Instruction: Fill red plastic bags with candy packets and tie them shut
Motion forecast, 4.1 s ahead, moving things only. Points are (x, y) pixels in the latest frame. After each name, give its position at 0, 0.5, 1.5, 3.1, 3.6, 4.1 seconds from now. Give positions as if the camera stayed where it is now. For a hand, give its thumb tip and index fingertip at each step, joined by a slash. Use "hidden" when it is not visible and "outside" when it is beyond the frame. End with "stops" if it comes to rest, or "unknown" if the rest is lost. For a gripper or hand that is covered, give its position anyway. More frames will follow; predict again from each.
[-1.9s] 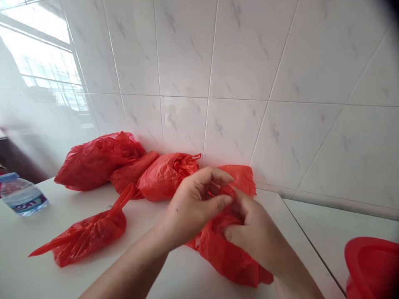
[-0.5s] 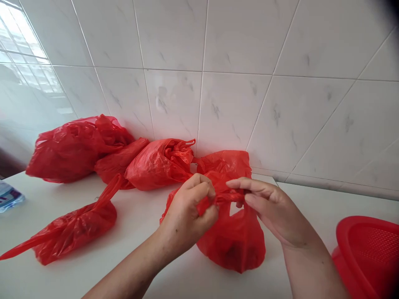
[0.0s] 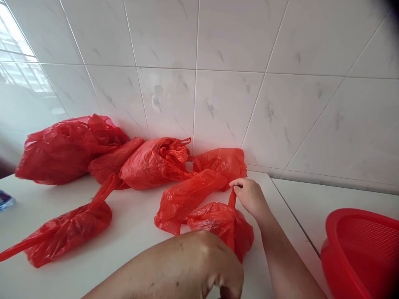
red plastic bag: (223, 228) (227, 252) (54, 207) stops
red plastic bag: (186, 198) (186, 198) (186, 198) (208, 212) (212, 221) (212, 220)
left hand: outside (226, 247)/(241, 239) (73, 193)/(66, 182) (203, 220)/(212, 222) (194, 225)/(200, 225) (190, 231)/(204, 228)
right hand: (236, 188)/(229, 187) (236, 180)/(237, 174) (207, 194)/(213, 178) unknown

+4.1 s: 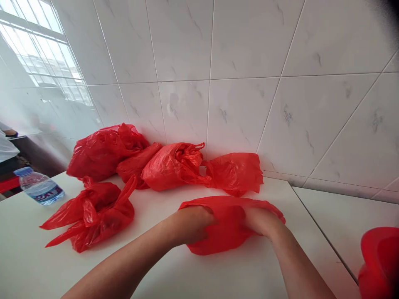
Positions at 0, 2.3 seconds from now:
red plastic bag: (226, 224) (239, 233)
left hand: (204, 232)/(218, 231) (211, 234)/(207, 230)
right hand: (241, 218)/(241, 216) (265, 206)/(270, 218)

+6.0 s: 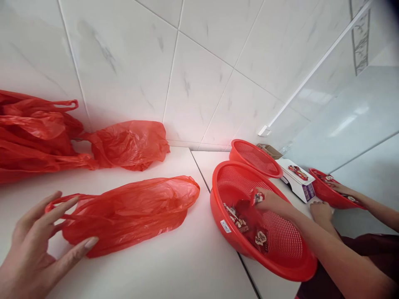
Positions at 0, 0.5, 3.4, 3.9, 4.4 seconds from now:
red plastic bag: (136, 215) (145, 215) stops
handful of red candy packets: (256, 198) (233, 186) (143, 212) stops
right hand: (254, 207)/(253, 201) (222, 202)/(220, 187) (192, 180)/(186, 169) unknown

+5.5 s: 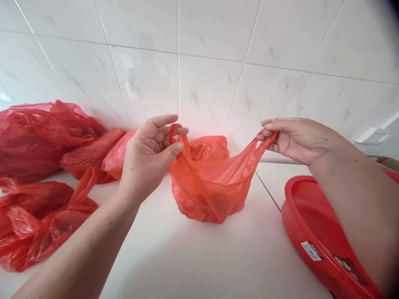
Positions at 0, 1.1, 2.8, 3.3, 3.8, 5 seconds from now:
red plastic bag: (211, 189) (222, 190) (215, 214) (212, 202) (110, 233) (54, 208)
red plastic bag: (209, 148) (209, 148) (209, 148) (209, 148) (209, 148) (236, 156)
left hand: (183, 144)/(178, 117) (217, 171)/(221, 169) unknown
right hand: (264, 128)/(264, 126) (222, 152)/(212, 167) (221, 174)/(219, 172) unknown

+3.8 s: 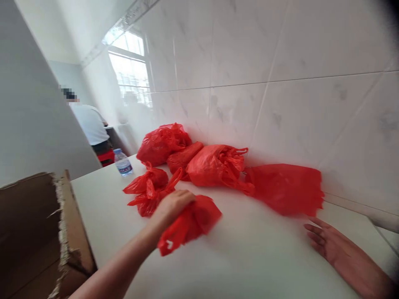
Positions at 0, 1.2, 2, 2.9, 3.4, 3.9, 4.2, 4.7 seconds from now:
red plastic bag: (190, 222) (168, 187) stops
red plastic bag: (287, 189) (354, 207) outside (392, 263) (328, 252) (289, 267) (279, 255) (274, 259)
crumpled red plastic bag: hidden (247, 183) hidden (270, 190) stops
left hand: (189, 202)/(199, 207) (281, 239)/(294, 229) unknown
right hand: (320, 227)/(311, 219) outside/(386, 207) outside outside outside (378, 243)/(371, 226) (333, 262)/(332, 237) (334, 276)/(315, 244)

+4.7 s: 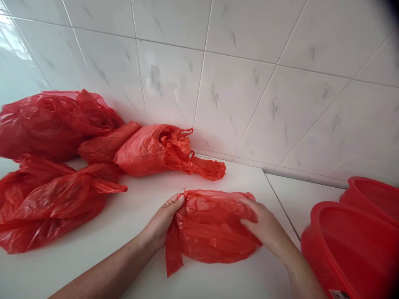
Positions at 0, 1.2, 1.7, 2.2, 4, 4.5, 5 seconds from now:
red plastic bag: (213, 227) (222, 225) (219, 224) (225, 229) hidden hidden (229, 228)
handful of red candy packets: hidden hidden hidden (383, 265) (217, 210) stops
left hand: (187, 196)/(191, 201) (195, 205)/(197, 193) (196, 207)/(195, 196) (199, 208)/(199, 195) unknown

